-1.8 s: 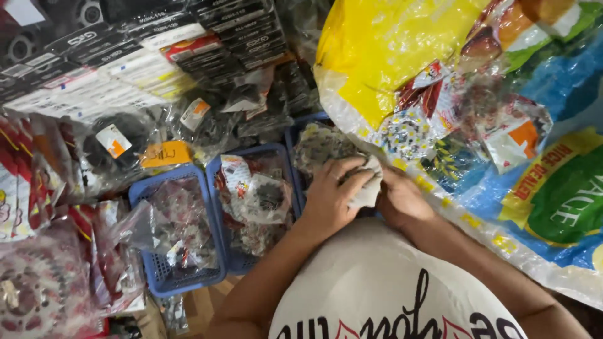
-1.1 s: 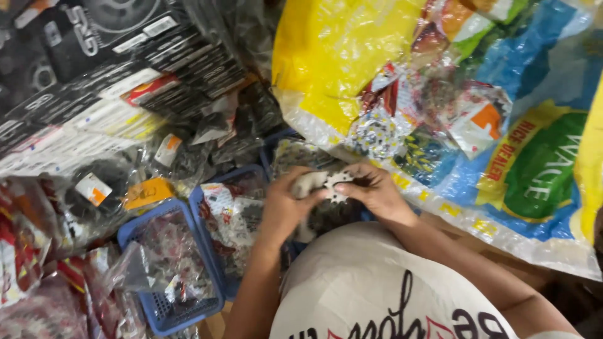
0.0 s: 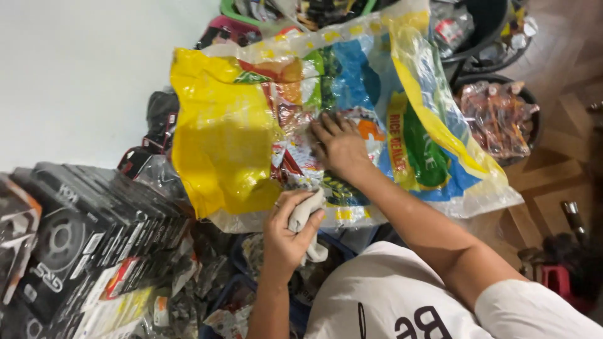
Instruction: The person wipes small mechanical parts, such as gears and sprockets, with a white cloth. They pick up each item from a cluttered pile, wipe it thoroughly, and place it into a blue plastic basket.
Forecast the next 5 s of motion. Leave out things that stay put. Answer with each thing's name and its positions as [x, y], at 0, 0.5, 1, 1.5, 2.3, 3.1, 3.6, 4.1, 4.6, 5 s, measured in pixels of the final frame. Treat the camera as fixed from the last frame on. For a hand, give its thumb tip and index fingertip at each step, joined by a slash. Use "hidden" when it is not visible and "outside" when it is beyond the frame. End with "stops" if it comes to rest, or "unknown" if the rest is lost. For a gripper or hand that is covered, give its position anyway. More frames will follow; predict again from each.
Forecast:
white cloth: [307, 215] [272, 231] [231, 299] [204, 319] [273, 253] [282, 239] [283, 222] [275, 223] [284, 239] [274, 260]
sprocket in reddish clear packet: [318, 137] [296, 191] [282, 252] [300, 273] [306, 271] stops
sprocket packet with white and orange label: [364, 130] [364, 130] [364, 130] [364, 130] [335, 136] [343, 168] [315, 209] [298, 202] [307, 222] [295, 220]
left hand: [325, 208]/[317, 194] [269, 229]/[269, 211] [254, 297]/[232, 279] [216, 301]/[209, 295] [289, 249]/[282, 233] [297, 228]/[278, 217] [285, 214]/[283, 200] [294, 221]/[277, 212] [282, 229]/[285, 211] [281, 254]/[277, 246]
right hand: [314, 146]/[313, 125] [284, 209]/[278, 216] [265, 261]/[262, 249] [278, 268]/[272, 264] [333, 168]/[331, 138] [366, 146]/[365, 155] [322, 187]/[320, 197] [321, 193]/[320, 179] [315, 215]/[306, 228] [303, 213]/[306, 227]

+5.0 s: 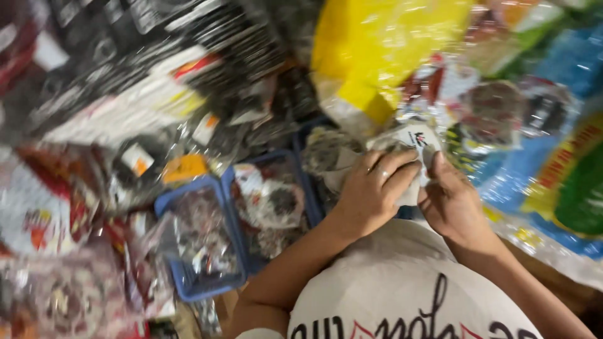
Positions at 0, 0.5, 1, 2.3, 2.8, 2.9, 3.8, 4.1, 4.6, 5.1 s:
white cloth: [400, 174] [305, 152] [325, 167] [424, 167] [448, 160] [459, 172] [414, 135] [386, 180] [433, 170] [425, 185]
sprocket packet with white and orange label: [415, 155] [332, 170] [327, 159] stops
sprocket in pink-printed clear packet: [493, 114] [493, 114] [493, 114] [516, 119] [519, 137] [471, 144] [438, 162] [433, 153] [430, 145] [409, 152]
left hand: [409, 174]/[421, 165] [312, 162]/[306, 139] [346, 190]/[341, 159] [423, 175]/[449, 155] [454, 166]/[474, 148] [470, 181]/[481, 171] [410, 137]/[437, 121] [397, 132]/[378, 128] [437, 174]/[452, 151] [418, 183]/[448, 178]
right hand: [445, 156]/[432, 171] [341, 188]/[338, 165] [394, 180]/[400, 166] [545, 135]/[541, 121] outside/[566, 135] [548, 149]/[515, 144] [495, 154]/[453, 156] [469, 160]/[467, 150] [470, 154]/[436, 160] [453, 159]/[435, 149]

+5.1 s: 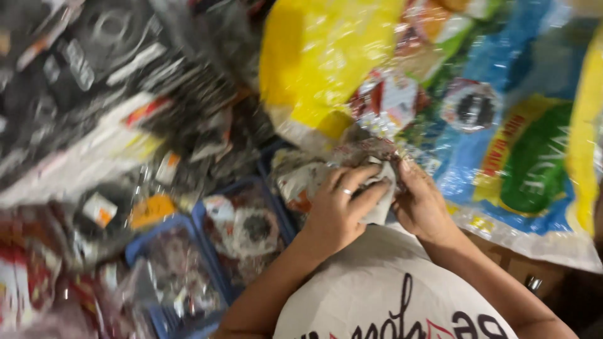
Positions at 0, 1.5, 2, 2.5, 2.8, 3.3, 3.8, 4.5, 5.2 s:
white cloth: [379, 193] [284, 208] [285, 202] [342, 156] [386, 167] [381, 180] [342, 175] [366, 176] [326, 182]
sprocket in pink-printed clear packet: [369, 162] [325, 203] [325, 203] [325, 203] hidden hidden hidden hidden hidden
yellow-dotted MBI sprocket packet: [360, 137] [360, 137] [349, 131] [377, 134] [377, 133] [373, 136] [372, 150] [368, 137] [370, 146]
left hand: [374, 192]/[397, 184] [288, 214]/[288, 200] [281, 197]/[287, 188] [351, 156]/[357, 138] [380, 166]/[405, 146] [377, 179]/[394, 168] [344, 148]/[339, 133] [394, 189]/[409, 178] [337, 182]/[340, 166]
right hand: [405, 163]/[388, 156] [326, 179]/[330, 170] [329, 160]/[325, 128] [400, 128]/[393, 127] [410, 136]/[384, 141] [408, 133]/[388, 132] [410, 149]/[396, 142] [415, 155]/[383, 164] [383, 160]/[385, 145]

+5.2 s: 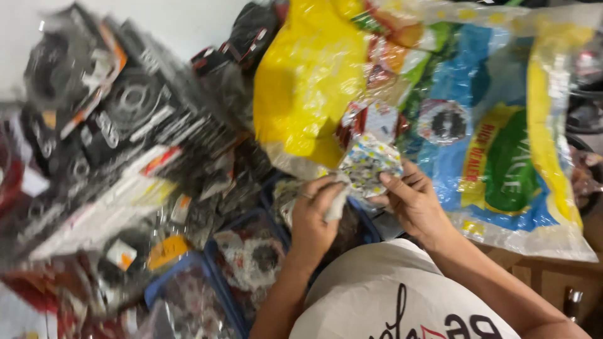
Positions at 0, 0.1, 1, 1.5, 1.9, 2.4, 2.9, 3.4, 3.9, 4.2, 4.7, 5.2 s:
white cloth: [334, 200] [300, 202] [312, 204] [382, 192] [409, 195] [405, 194] [374, 216] [415, 206] [404, 190] [391, 176] [391, 183] [312, 193]
yellow-dotted MBI sprocket packet: [370, 165] [365, 167] [294, 194] stops
yellow-dotted MBI sprocket packet: hidden hidden [387, 174] [396, 177] [390, 173] [393, 170] [373, 176] [386, 169] [392, 191] [387, 192] [388, 189] [348, 194]
left hand: [344, 198]/[345, 183] [309, 195]/[308, 178] [322, 197]/[320, 184] [390, 199]/[394, 178] [407, 217]/[429, 185] [398, 216]/[429, 188] [373, 195]/[375, 179] [416, 214]/[432, 192] [396, 201]/[416, 174] [392, 178]/[396, 158] [393, 184]/[400, 161] [314, 179]/[305, 165]
right hand: [382, 175]/[382, 161] [374, 177]/[377, 161] [381, 195]/[384, 167] [416, 179]/[423, 173] [421, 181]/[417, 173] [424, 183]/[415, 172] [412, 183]/[406, 174] [433, 186]/[407, 183] [419, 192]/[406, 179] [404, 199]/[399, 179] [411, 194]/[403, 179] [377, 197]/[365, 187]

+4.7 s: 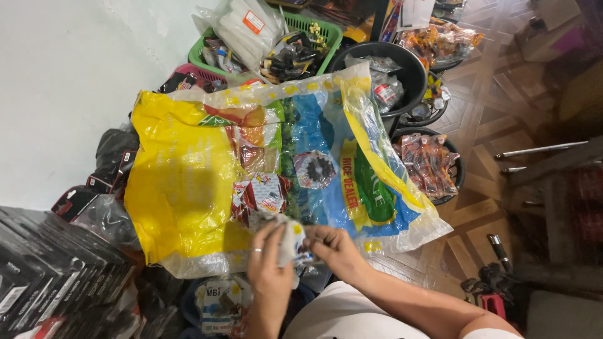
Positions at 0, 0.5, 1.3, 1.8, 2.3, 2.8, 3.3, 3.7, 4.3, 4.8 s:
white cloth: [285, 245] [214, 296] [236, 293] [229, 284] [249, 254] [254, 286] [264, 264] [223, 273] outside outside
yellow-dotted MBI sprocket packet: [298, 243] [269, 264] hidden hidden [232, 320] stops
red and white sprocket packet: [261, 198] [261, 198] [266, 189] [274, 207] [276, 240] [272, 247] [264, 234] [267, 257] [257, 289] [231, 268]
left hand: [290, 244]/[282, 224] [210, 282]/[196, 272] [241, 285]/[235, 278] [234, 268]/[224, 257] [250, 252]/[250, 236] [262, 263]/[243, 249] [273, 264]/[278, 248] [225, 273]/[216, 261] [175, 331]/[165, 328] [186, 330]/[177, 326]
right hand: [308, 244]/[297, 234] [289, 258]/[276, 253] [262, 215]/[254, 184] [280, 199]/[278, 201] [257, 252]/[259, 254] [267, 230]/[265, 229] [279, 216]/[261, 232] [268, 255]/[274, 262] [249, 281]/[241, 271] [230, 273]/[232, 248]

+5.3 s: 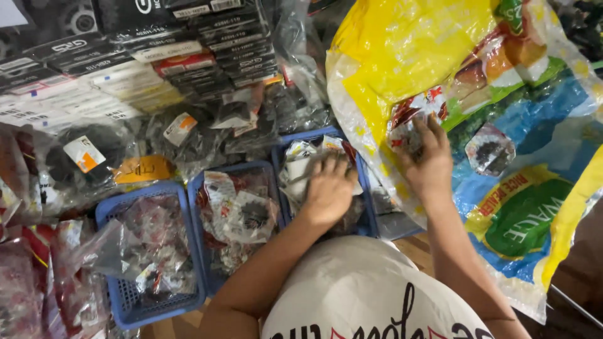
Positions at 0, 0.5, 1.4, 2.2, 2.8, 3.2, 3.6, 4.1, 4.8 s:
white cloth: [316, 174] [337, 160] [402, 151] [425, 195] [416, 194] [327, 172] [348, 184] [351, 190] [415, 181]
red and white sprocket packet: [417, 120] [432, 120] [422, 184] [437, 172] [439, 173] [372, 170] [341, 149] stops
red and white sprocket packet: hidden hidden [425, 115] [425, 115] [425, 115] [425, 115] [425, 115] [434, 116] [416, 160]
left hand: [337, 174]/[341, 168] [349, 182]/[358, 168] [411, 159]/[424, 142] [429, 209]/[452, 205] [408, 193]/[427, 188] [332, 175]/[340, 152] [347, 190]/[358, 174] [353, 199]/[362, 186] [412, 192]/[438, 183]
right hand: [397, 151]/[412, 120] [416, 153]/[427, 124] [449, 189]/[433, 188] [470, 199]/[438, 177] [440, 185]/[432, 179] [374, 195]/[375, 173] [374, 186]/[376, 173] [423, 130]/[438, 109] [451, 176]/[426, 164]

